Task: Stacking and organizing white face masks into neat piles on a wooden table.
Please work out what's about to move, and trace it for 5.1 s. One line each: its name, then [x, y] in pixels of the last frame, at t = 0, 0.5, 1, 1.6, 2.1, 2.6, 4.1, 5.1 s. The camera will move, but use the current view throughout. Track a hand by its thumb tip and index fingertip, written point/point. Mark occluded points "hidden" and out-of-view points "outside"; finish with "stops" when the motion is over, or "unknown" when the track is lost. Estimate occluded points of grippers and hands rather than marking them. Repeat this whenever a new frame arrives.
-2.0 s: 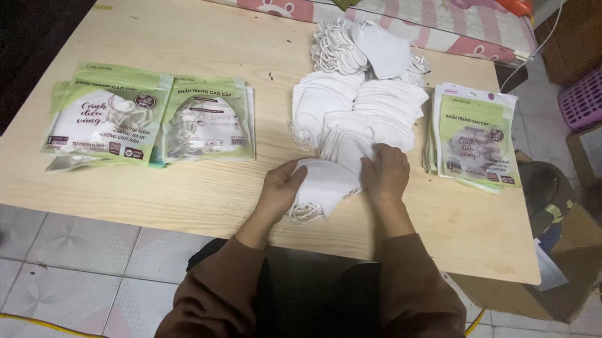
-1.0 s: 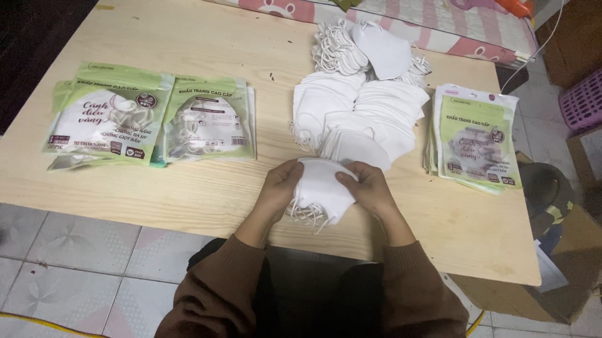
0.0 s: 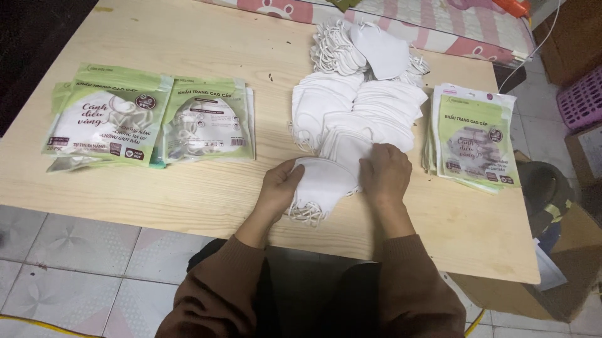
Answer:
white face mask: [356, 150] [367, 156] [354, 189] [328, 192] [335, 192] [326, 192] [321, 193] hidden
white face mask: hidden hidden hidden hidden hidden [354, 150] [354, 150] [354, 167]
right hand: [366, 162]/[376, 149] [389, 152]/[395, 151] [372, 172]/[377, 162] [340, 178]/[343, 170] [351, 176]/[353, 171] [340, 169]/[340, 167] [326, 179]/[329, 178] [369, 160]/[371, 154]

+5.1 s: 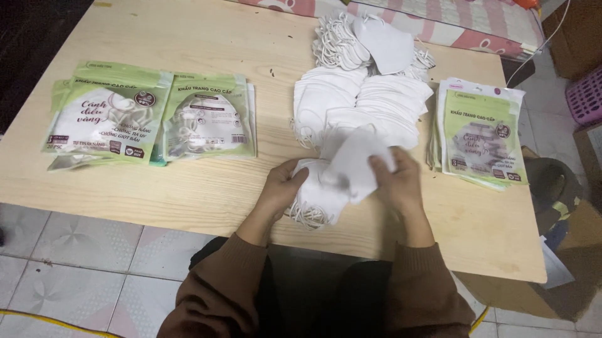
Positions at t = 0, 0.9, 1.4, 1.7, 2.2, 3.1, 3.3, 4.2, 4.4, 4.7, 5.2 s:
stack of white face masks: [318, 194] [325, 191] [324, 191] [322, 197] [316, 191] [327, 194] [331, 189] [326, 187] [333, 201] [331, 167] [311, 195]
white face mask: [357, 164] [330, 188] [328, 187] hidden hidden hidden hidden hidden hidden hidden hidden
white face mask: hidden [353, 148] [369, 143] [343, 181] [320, 186] hidden hidden hidden hidden hidden hidden
left hand: [309, 166]/[310, 160] [313, 169]/[314, 161] [310, 169]/[311, 159] [309, 167]/[311, 158] [302, 171]/[296, 155] [292, 169]/[309, 166] [301, 175]/[305, 170] [320, 184]/[317, 169] [328, 199]/[331, 185] [291, 156]/[289, 139] [294, 159]/[304, 168]
right hand: [372, 157]/[374, 151] [361, 156]/[379, 136] [402, 144]/[408, 144] [352, 169]/[356, 160] [347, 186]/[336, 164] [326, 212]/[333, 191] [319, 213]/[335, 190] [374, 171]/[373, 151] [339, 208]/[337, 173] [338, 180]/[346, 163] [300, 220]/[309, 193]

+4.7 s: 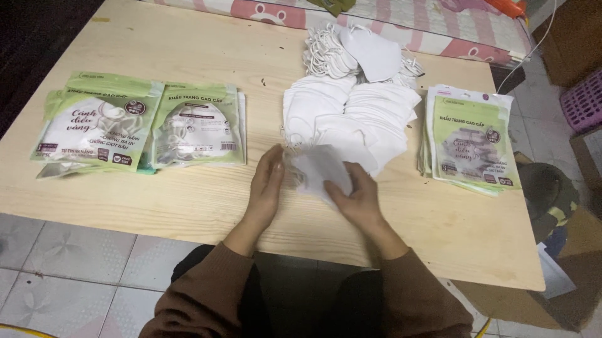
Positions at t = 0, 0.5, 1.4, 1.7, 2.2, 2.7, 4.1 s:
stack of white face masks: [319, 171] [299, 199] [301, 206] stops
left hand: [277, 160]/[277, 144] [282, 163]/[294, 173] [289, 156]/[308, 171] stops
right hand: [326, 184]/[334, 167] [287, 224]/[296, 197] [318, 205]/[307, 196] [306, 220]/[307, 200] [314, 209]/[307, 197] [309, 214]/[307, 195] [315, 205]/[305, 190]

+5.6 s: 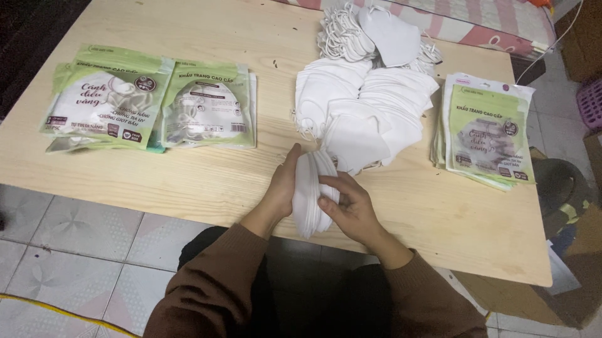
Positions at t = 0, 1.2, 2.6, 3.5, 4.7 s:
stack of white face masks: [314, 192] [315, 192] [314, 192] [331, 168] [269, 132]
left hand: [302, 141]/[315, 158] [300, 143]/[311, 161] [300, 141]/[298, 160] [324, 186]/[323, 170] [278, 150]/[278, 142]
right hand: [321, 196]/[317, 177] [321, 194]/[317, 174] [325, 193]/[337, 154] [339, 189]/[349, 162] [491, 166]/[488, 169]

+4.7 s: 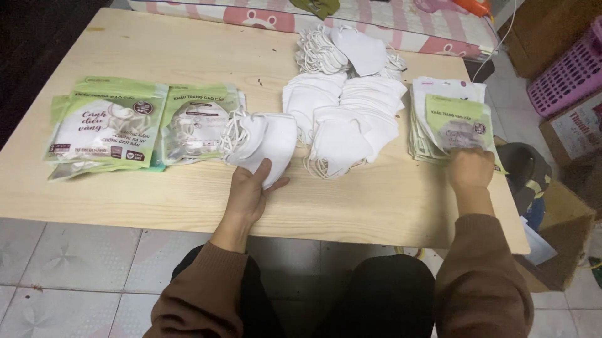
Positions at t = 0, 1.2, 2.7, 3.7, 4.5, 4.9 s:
stack of white face masks: [261, 144] [309, 172] [345, 179] [337, 187] [332, 203] [311, 210]
green plastic mask pouch: [461, 129] [294, 212] [270, 195] [274, 202] [287, 199] [296, 200]
left hand: [270, 158]/[269, 152] [307, 184]/[290, 190] [315, 197]/[309, 184] [314, 189]/[312, 171] [330, 196]/[330, 176] [334, 203]/[338, 185]
right hand: [461, 156]/[459, 160] [330, 187]/[315, 171] [353, 182]/[354, 158] [340, 193]/[336, 179] [319, 203]/[318, 193] [317, 217]/[314, 197]

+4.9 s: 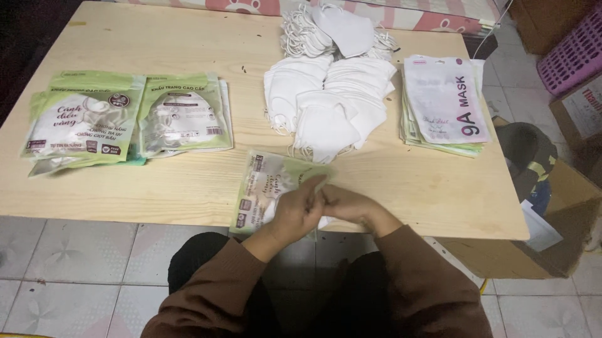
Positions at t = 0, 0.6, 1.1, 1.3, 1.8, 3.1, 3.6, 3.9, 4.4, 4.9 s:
stack of white face masks: [299, 202] [280, 203] [298, 217] [298, 189] [305, 192] [230, 114] [221, 112] stops
green plastic mask pouch: [280, 192] [292, 207] [303, 209] [304, 178] [309, 182] [231, 107] [222, 105] stops
left hand: [318, 195]/[322, 176] [343, 210]/[333, 204] [299, 172]/[304, 175] [269, 148]/[277, 151] [276, 152]/[281, 151] [179, 158]/[151, 106] [181, 156]/[158, 111] [183, 155]/[161, 114] [160, 165]/[111, 101] [91, 162]/[88, 134]
right hand: [303, 210]/[302, 188] [311, 207]/[311, 193] [320, 184]/[315, 169] [361, 139]/[350, 126] [330, 156]/[328, 154] [238, 116]/[273, 79] [189, 126]/[191, 100] [189, 126]/[193, 101] [259, 131]/[259, 110] [314, 162]/[314, 142]

